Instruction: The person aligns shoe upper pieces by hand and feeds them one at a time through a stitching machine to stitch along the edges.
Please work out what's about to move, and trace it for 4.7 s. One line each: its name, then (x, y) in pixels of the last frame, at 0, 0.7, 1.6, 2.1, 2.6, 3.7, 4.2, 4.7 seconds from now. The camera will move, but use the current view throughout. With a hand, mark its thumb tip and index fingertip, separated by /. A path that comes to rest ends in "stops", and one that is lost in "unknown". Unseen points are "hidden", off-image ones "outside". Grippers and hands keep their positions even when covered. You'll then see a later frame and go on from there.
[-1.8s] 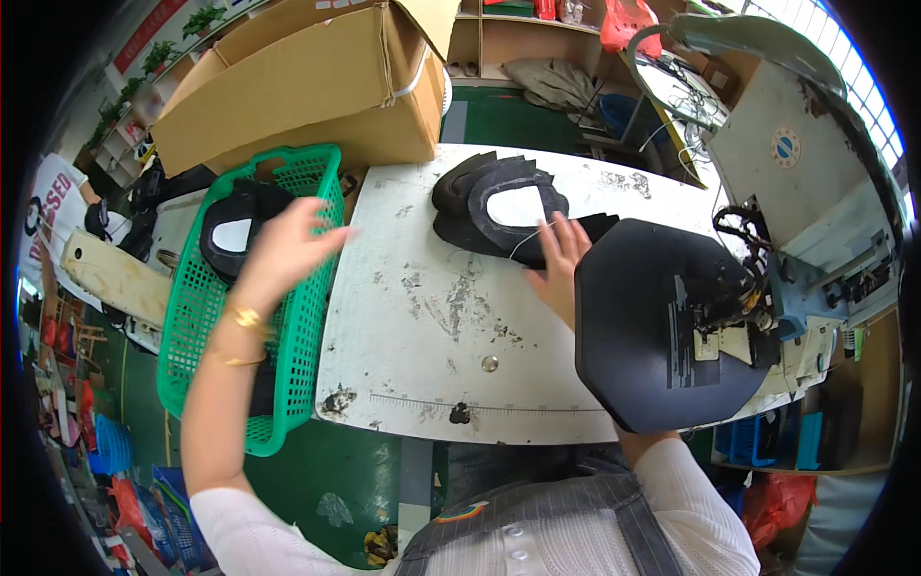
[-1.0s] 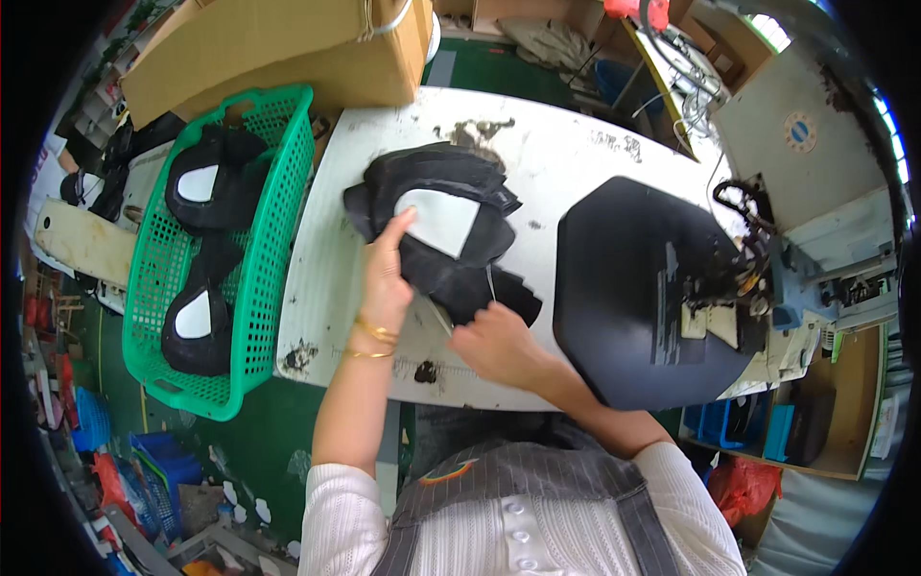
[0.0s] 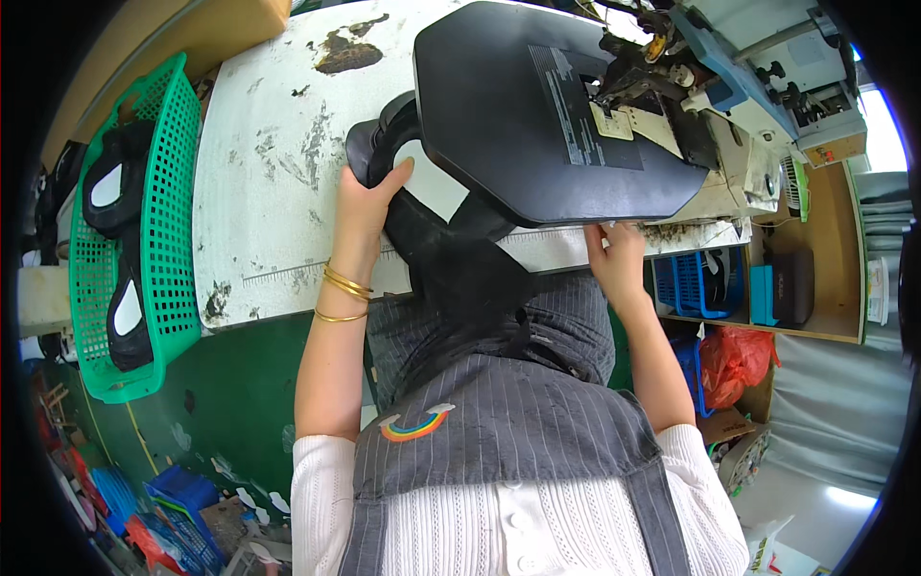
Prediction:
stack of black shoe uppers: (436, 209) (480, 285) stops
black shoe upper with white patch: hidden (437, 204) (563, 254) (520, 64) (480, 78) (534, 81) stops
left hand: (413, 167)/(400, 154) (420, 210)/(421, 194) (528, 254)/(525, 222) (443, 119)/(459, 77) (458, 123)/(490, 86) (489, 104)/(558, 98) (489, 93)/(561, 91) (476, 86)/(557, 85)
right hand: (589, 224)/(592, 224) (478, 202)/(472, 199) (604, 227)/(617, 222) (635, 139)/(655, 47) (550, 170)/(549, 121) (586, 187)/(597, 142) (569, 189)/(595, 143) (560, 190)/(593, 137)

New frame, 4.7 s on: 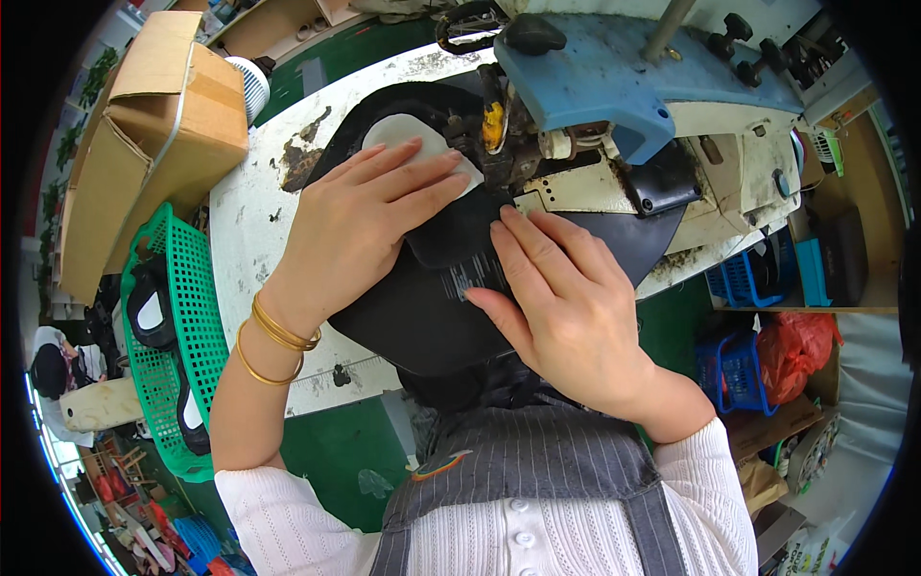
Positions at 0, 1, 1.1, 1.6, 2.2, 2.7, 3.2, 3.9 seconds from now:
black shoe upper with white patch: (429, 180) (420, 184) (417, 184) (410, 208) (411, 211) (414, 220) (415, 225) (425, 229)
left hand: (380, 211)/(461, 176) (378, 217)/(447, 178) (380, 218)/(445, 178) (406, 241)/(439, 191) (420, 250)/(438, 191) (373, 310)/(426, 258) (385, 291)/(439, 245) (411, 293)/(454, 234)
right hand: (488, 297)/(507, 231) (465, 305)/(495, 231) (464, 305)/(494, 230) (468, 300)/(496, 224) (481, 291)/(498, 226) (501, 276)/(500, 238) (484, 294)/(490, 240) (498, 299)/(497, 238)

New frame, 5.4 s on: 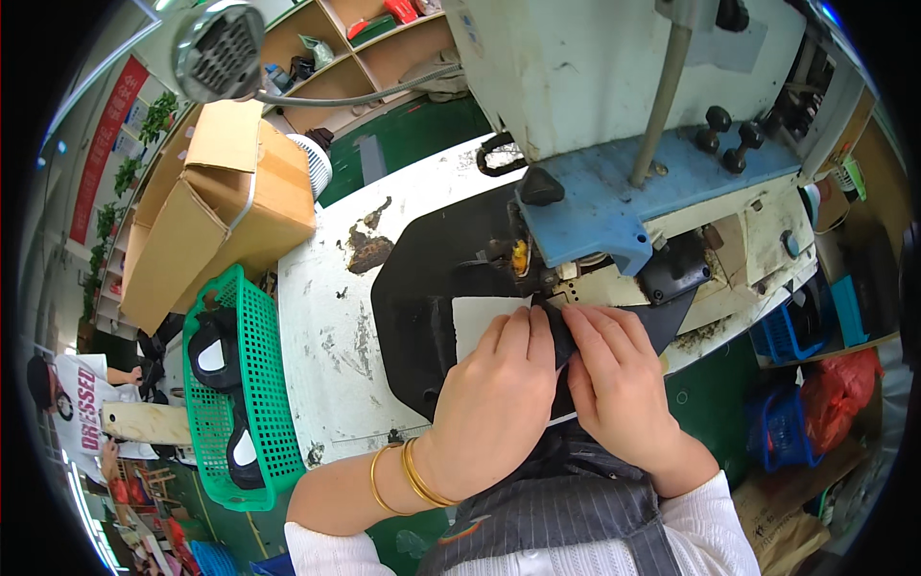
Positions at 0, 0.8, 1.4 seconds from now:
black shoe upper with white patch: (492, 324) (383, 399) (389, 480)
left hand: (538, 370)/(540, 311) (406, 447)/(407, 431) (357, 458)/(352, 428)
right hand: (571, 365)/(570, 308) (445, 409)/(457, 345) (383, 448)/(361, 414)

